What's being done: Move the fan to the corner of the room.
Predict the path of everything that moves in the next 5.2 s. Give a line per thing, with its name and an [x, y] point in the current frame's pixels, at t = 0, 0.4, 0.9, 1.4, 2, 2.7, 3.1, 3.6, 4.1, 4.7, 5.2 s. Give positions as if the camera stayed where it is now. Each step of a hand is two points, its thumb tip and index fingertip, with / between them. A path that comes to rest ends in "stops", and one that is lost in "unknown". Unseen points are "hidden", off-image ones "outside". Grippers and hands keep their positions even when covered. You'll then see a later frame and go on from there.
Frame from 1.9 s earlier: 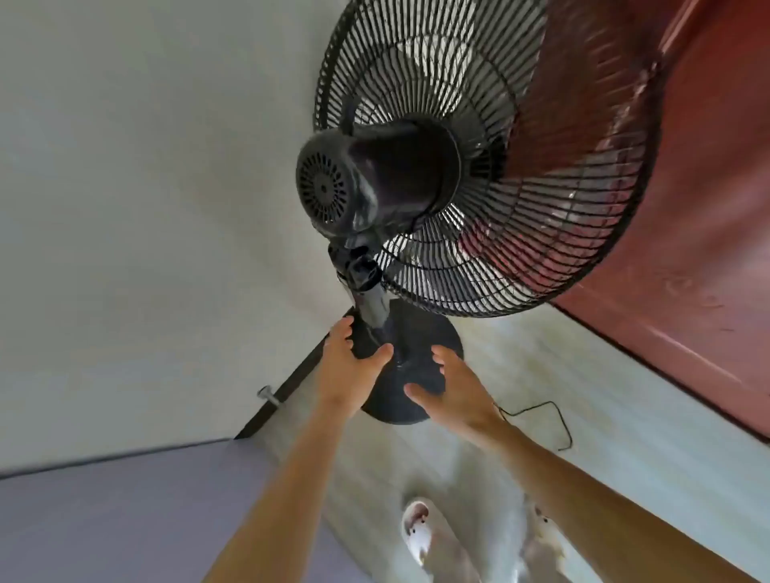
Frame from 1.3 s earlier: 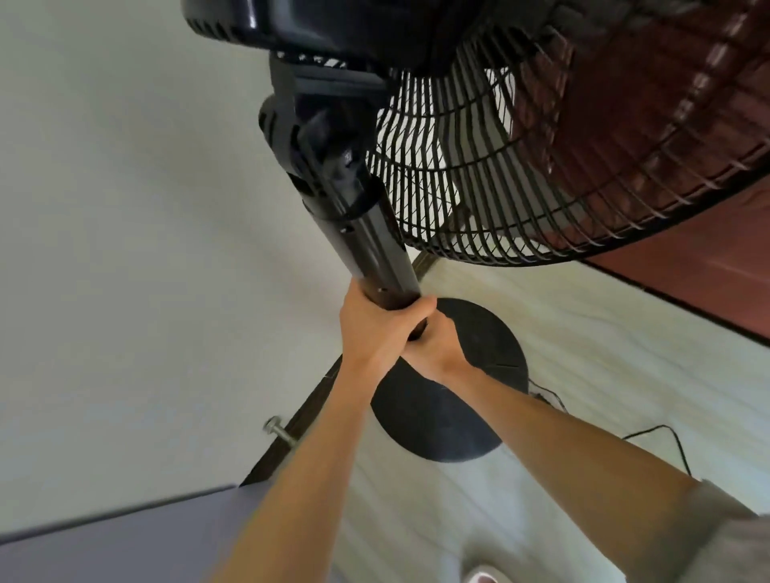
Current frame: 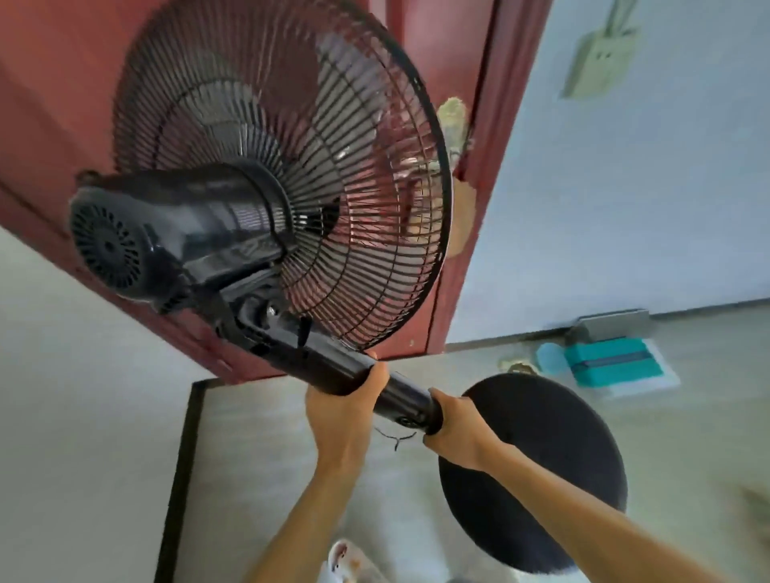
black pedestal fan: [322, 361] [617, 298] outside outside outside outside outside outside outside outside outside
black power cord: [397, 439] [560, 465] [724, 435] outside outside outside outside outside outside outside outside
left hand: [382, 368]/[355, 348] [698, 332]/[673, 317] outside outside outside outside outside outside outside outside outside
right hand: [428, 439]/[417, 415] [639, 419]/[633, 389] outside outside outside outside outside outside outside outside outside

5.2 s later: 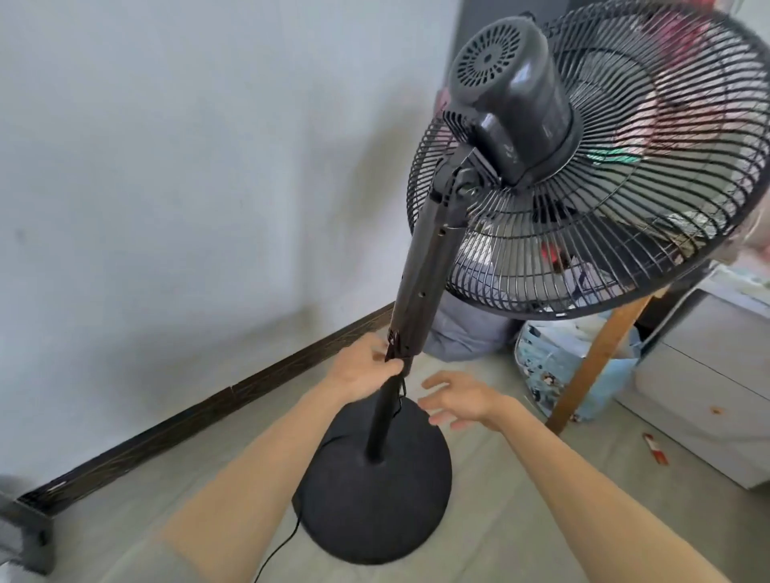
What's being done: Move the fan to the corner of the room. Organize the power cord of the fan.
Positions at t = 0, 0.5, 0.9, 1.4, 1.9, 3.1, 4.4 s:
black pedestal fan: [423, 282] [429, 281] [432, 276] [423, 275] [421, 247] [393, 239] [391, 249]
black power cord: [297, 523] [297, 523] [403, 379] [284, 437] [257, 400] [198, 346] [177, 507]
left hand: [404, 364]/[397, 355] [396, 389]/[386, 378] [417, 386]/[414, 402] [320, 397]/[308, 409] [276, 368]/[264, 372] [155, 360]/[150, 372] [238, 382]/[225, 394]
right hand: [417, 404]/[420, 387] [417, 370]/[408, 350] [395, 329]/[403, 319] [382, 321]/[401, 302] [382, 280]/[412, 268] [357, 257]/[383, 258] [243, 422]/[246, 439]

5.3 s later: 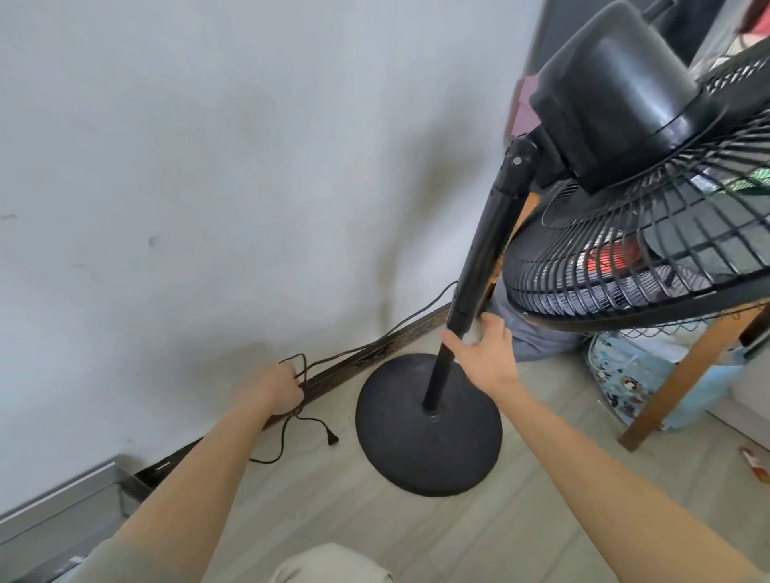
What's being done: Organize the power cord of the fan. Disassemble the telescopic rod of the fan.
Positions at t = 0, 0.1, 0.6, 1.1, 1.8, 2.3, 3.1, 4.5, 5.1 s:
black pedestal fan: [485, 252] [485, 253] [492, 236] [487, 221] [491, 230] [481, 228] [484, 225] [496, 221] [493, 217]
black power cord: [301, 385] [322, 398] [405, 372] stops
left hand: [292, 388]/[290, 383] [312, 383]/[311, 376] [448, 363]/[435, 340] [454, 331]/[444, 323] [466, 329]/[457, 320] [462, 328]/[456, 322] [496, 268]/[486, 243] [492, 268]/[482, 254] [491, 268]/[481, 253]
right hand: [439, 335]/[476, 317] [441, 303]/[474, 297] [447, 275]/[457, 275] [444, 259]/[450, 254] [450, 271]/[456, 258] [445, 270]/[451, 263] [446, 312]/[459, 305] [439, 292]/[455, 288] [440, 295]/[455, 295]

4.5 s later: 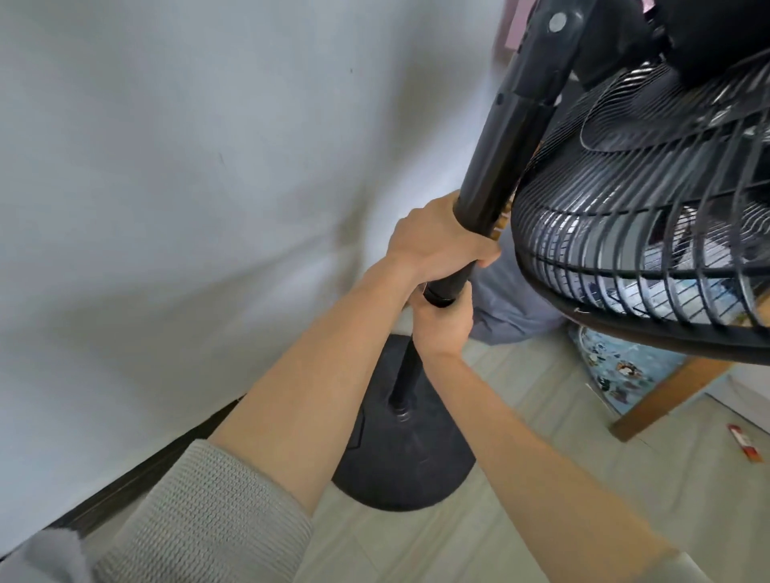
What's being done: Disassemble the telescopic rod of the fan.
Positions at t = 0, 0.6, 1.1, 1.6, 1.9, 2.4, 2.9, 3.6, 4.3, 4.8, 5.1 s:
black pedestal fan: [491, 180] [486, 174] [476, 169] [471, 167] [468, 166] [457, 163] [452, 163] [466, 153] [481, 169] [495, 176] [515, 206]
left hand: [493, 259]/[476, 235] [491, 259]/[474, 235] [482, 253]/[467, 233] [477, 251]/[461, 230] [475, 250]/[464, 227] [467, 251]/[455, 230] [461, 251]/[447, 231] [474, 255]/[464, 231] [480, 271]/[473, 255] [490, 274]/[484, 249] [502, 291]/[466, 249]
right hand: [409, 287]/[432, 282] [411, 290]/[432, 289] [402, 287]/[423, 285] [401, 284]/[426, 280] [405, 313]/[415, 296] [407, 317]/[412, 299] [400, 316]/[405, 298] [407, 324]/[414, 312] [411, 325]/[416, 312] [418, 338]/[421, 316] unknown

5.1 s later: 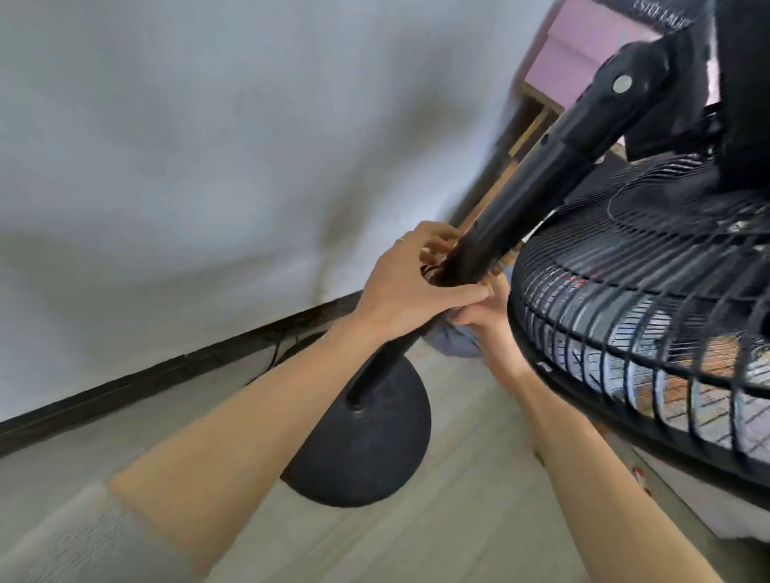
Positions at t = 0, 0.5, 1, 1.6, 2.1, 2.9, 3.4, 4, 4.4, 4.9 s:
black pedestal fan: [511, 216] [498, 213] [497, 218] [504, 218] [511, 236] [517, 235] [524, 233] [529, 238] [516, 227] [507, 227]
left hand: [482, 292]/[457, 247] [438, 328]/[436, 297] [437, 310]/[434, 300] [441, 316]/[431, 309] [419, 350]/[410, 357] [411, 351]/[405, 357] [413, 346]/[406, 357] [414, 355]/[412, 357] [412, 357]/[404, 358] [410, 347]/[401, 358]

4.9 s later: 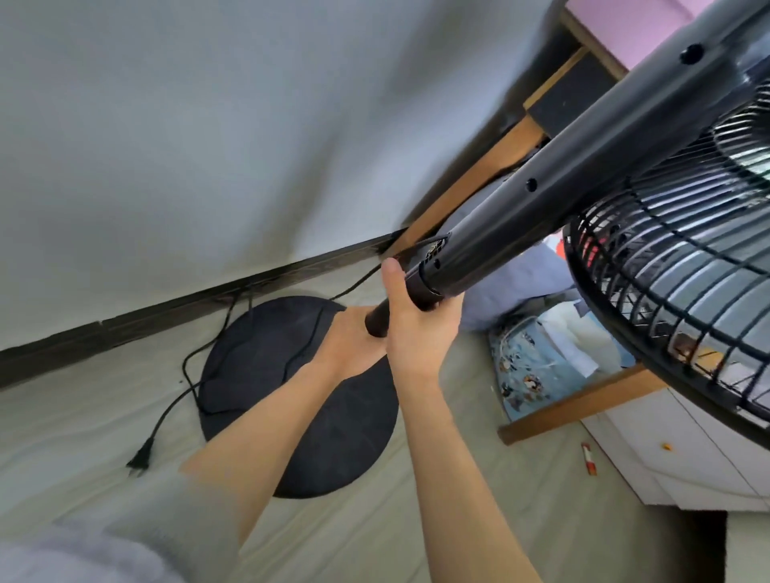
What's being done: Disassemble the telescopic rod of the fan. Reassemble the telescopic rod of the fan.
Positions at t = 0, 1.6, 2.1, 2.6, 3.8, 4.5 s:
black pedestal fan: [535, 198] [548, 199] [550, 198] [550, 199] [697, 79] outside
left hand: [394, 331]/[382, 344] [390, 342]/[389, 340] [387, 341]/[391, 338] [390, 335]/[387, 341] [443, 298]/[435, 288] [448, 293]/[440, 276]

